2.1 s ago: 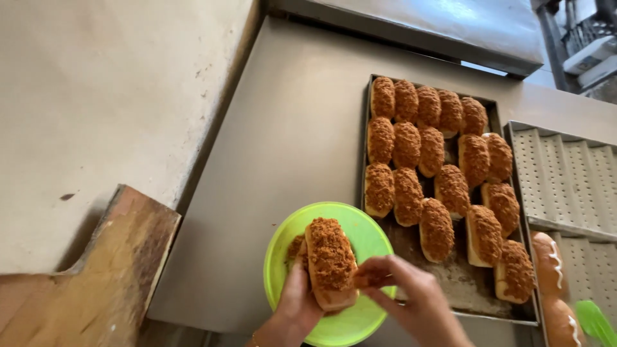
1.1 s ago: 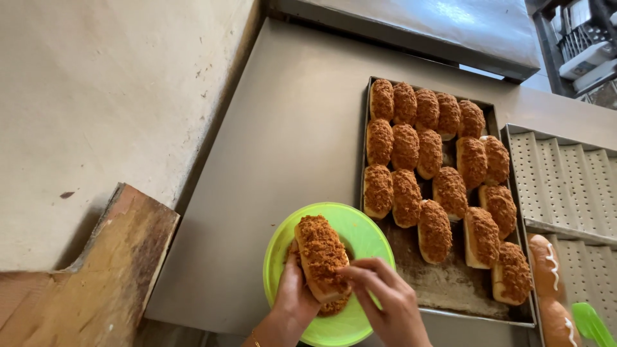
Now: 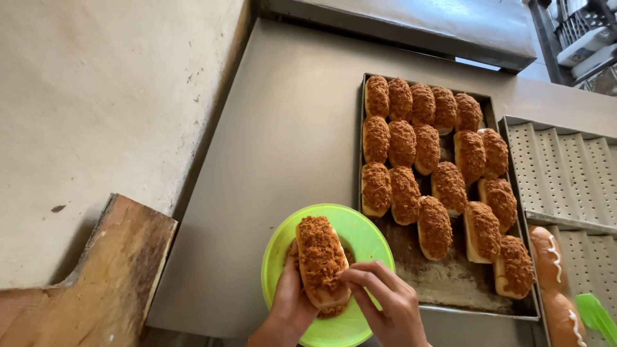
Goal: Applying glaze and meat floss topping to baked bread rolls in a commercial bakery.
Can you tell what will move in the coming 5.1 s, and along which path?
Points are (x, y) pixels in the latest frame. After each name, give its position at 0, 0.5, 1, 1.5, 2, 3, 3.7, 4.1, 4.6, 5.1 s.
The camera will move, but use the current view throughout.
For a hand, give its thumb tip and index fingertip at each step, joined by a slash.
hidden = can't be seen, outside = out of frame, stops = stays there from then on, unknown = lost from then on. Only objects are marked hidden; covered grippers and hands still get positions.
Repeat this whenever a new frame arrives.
bread roll topped with meat floss: (322, 261) (321, 258) (326, 262) (327, 261) (326, 266) (329, 275) (319, 253) (320, 243) (337, 242) (333, 248)
left hand: (295, 244)/(324, 239) (295, 243)/(318, 238) (300, 248)/(327, 241) (299, 244)/(327, 239) (300, 246)/(325, 242) (309, 244)/(334, 243) (285, 240)/(316, 232) (288, 236)/(318, 235) (305, 260)/(310, 223) (327, 262)/(308, 220)
right hand: (350, 285)/(340, 274) (333, 292)/(332, 282) (336, 281)/(338, 272) (318, 296)/(347, 248) (330, 271)/(355, 233) (348, 238)/(361, 211) (340, 307)/(375, 266) (327, 295)/(373, 259) (347, 294)/(401, 258) (344, 297)/(393, 265)

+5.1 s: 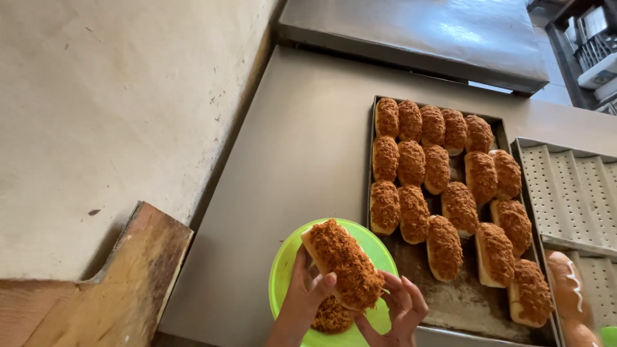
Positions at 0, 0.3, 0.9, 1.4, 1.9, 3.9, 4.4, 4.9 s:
bread roll topped with meat floss: (343, 264) (344, 265) (333, 265) (332, 265) (348, 273) (391, 269) (388, 263) (400, 258)
left hand: (336, 277)/(320, 236) (339, 278)/(320, 238) (300, 265)/(329, 246) (297, 265)/(325, 245) (305, 275)/(327, 249) unknown
right hand: (354, 314)/(402, 283) (353, 316)/(400, 286) (337, 319)/(374, 273) (327, 334)/(339, 285) (356, 327)/(411, 293) (382, 305)/(421, 288) (378, 298)/(421, 279) (437, 334)/(475, 313)

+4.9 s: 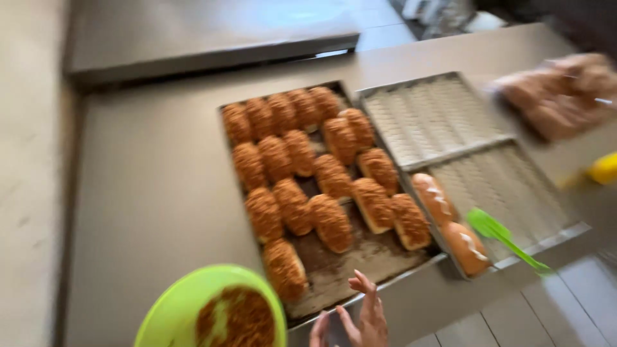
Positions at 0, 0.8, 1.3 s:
right hand: (338, 310)/(357, 274) (459, 273)/(497, 244) (450, 261)/(482, 231)

